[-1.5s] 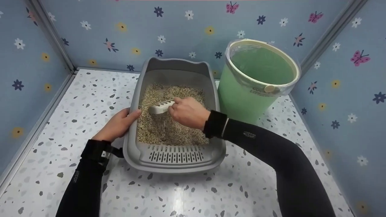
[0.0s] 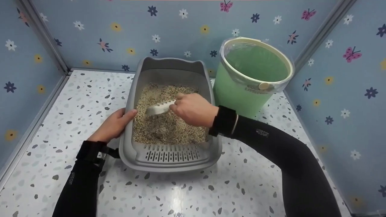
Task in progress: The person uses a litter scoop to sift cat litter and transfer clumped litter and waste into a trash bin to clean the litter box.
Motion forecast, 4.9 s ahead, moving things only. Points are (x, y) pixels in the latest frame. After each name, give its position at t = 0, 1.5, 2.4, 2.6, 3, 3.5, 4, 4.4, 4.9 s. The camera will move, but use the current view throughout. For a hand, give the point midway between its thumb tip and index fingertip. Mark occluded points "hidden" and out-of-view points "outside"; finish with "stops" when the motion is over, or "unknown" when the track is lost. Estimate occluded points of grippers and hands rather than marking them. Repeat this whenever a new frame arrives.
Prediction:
beige slotted litter scoop: (161, 108) (172, 95) (187, 95) (186, 102) (179, 108) (178, 92) (173, 109) (180, 103) (205, 112)
right hand: (174, 107) (187, 97) (192, 90) (191, 98) (184, 95) (184, 88) (182, 102) (189, 96) (193, 98)

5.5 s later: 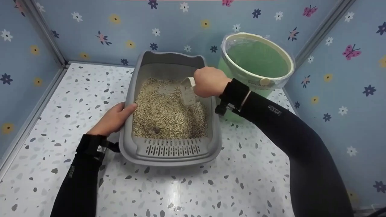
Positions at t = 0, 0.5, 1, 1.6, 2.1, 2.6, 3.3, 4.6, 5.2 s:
gray plastic litter box: (171, 108) (171, 109) (171, 109) (170, 109) (171, 110) (172, 109) (166, 105) (156, 105) (158, 105)
beige slotted litter scoop: (189, 90) (176, 93) (173, 103) (197, 110) stops
left hand: (130, 102) (131, 103) (130, 102) (130, 104) (131, 121) (130, 120) (113, 106) (93, 108) (98, 113)
right hand: (197, 85) (185, 96) (180, 117) (201, 98) (212, 101) (211, 102) (206, 107) (207, 106) (218, 107)

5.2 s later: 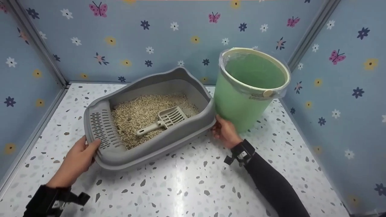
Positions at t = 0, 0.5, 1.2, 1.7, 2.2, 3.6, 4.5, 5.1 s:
gray plastic litter box: (152, 118) (153, 116) (152, 115) (155, 116) (154, 116) (157, 120) (164, 123) (168, 126)
left hand: (95, 129) (87, 118) (93, 132) (91, 117) (101, 118) (105, 109) (116, 112) (123, 114)
right hand: (212, 117) (208, 131) (208, 123) (204, 132) (207, 124) (206, 130) (205, 127) (213, 118)

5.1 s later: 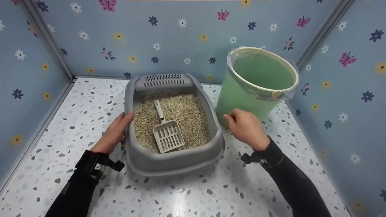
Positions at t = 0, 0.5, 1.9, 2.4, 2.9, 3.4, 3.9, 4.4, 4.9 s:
beige slotted litter scoop: (166, 131) (166, 131) (167, 103) (177, 91) (166, 88) (173, 89) (172, 91) (175, 90) (179, 93)
right hand: (219, 117) (171, 107) (181, 91) (188, 80) (181, 89) (186, 90) (185, 90) (186, 93) (187, 89)

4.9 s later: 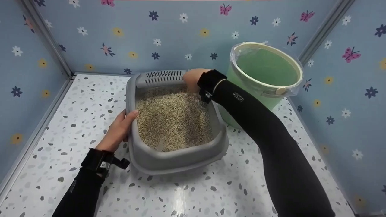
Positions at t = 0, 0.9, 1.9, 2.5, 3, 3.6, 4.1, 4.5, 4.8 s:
beige slotted litter scoop: (187, 92) (196, 99) (187, 99) (176, 101) (169, 100) (181, 99) (171, 95) (162, 95) (156, 96)
right hand: (190, 86) (189, 86) (189, 90) (179, 93) (173, 96) (184, 91) (175, 90) (165, 92) (160, 94)

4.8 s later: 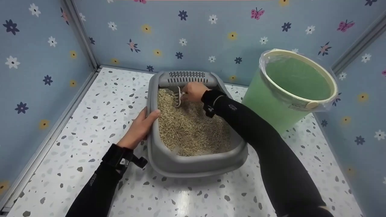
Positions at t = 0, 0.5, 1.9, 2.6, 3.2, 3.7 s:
beige slotted litter scoop: (177, 96) (173, 102) (191, 88) (197, 89) (198, 85) (209, 91)
right hand: (181, 95) (183, 99) (201, 96) (206, 100) (207, 96) (219, 102)

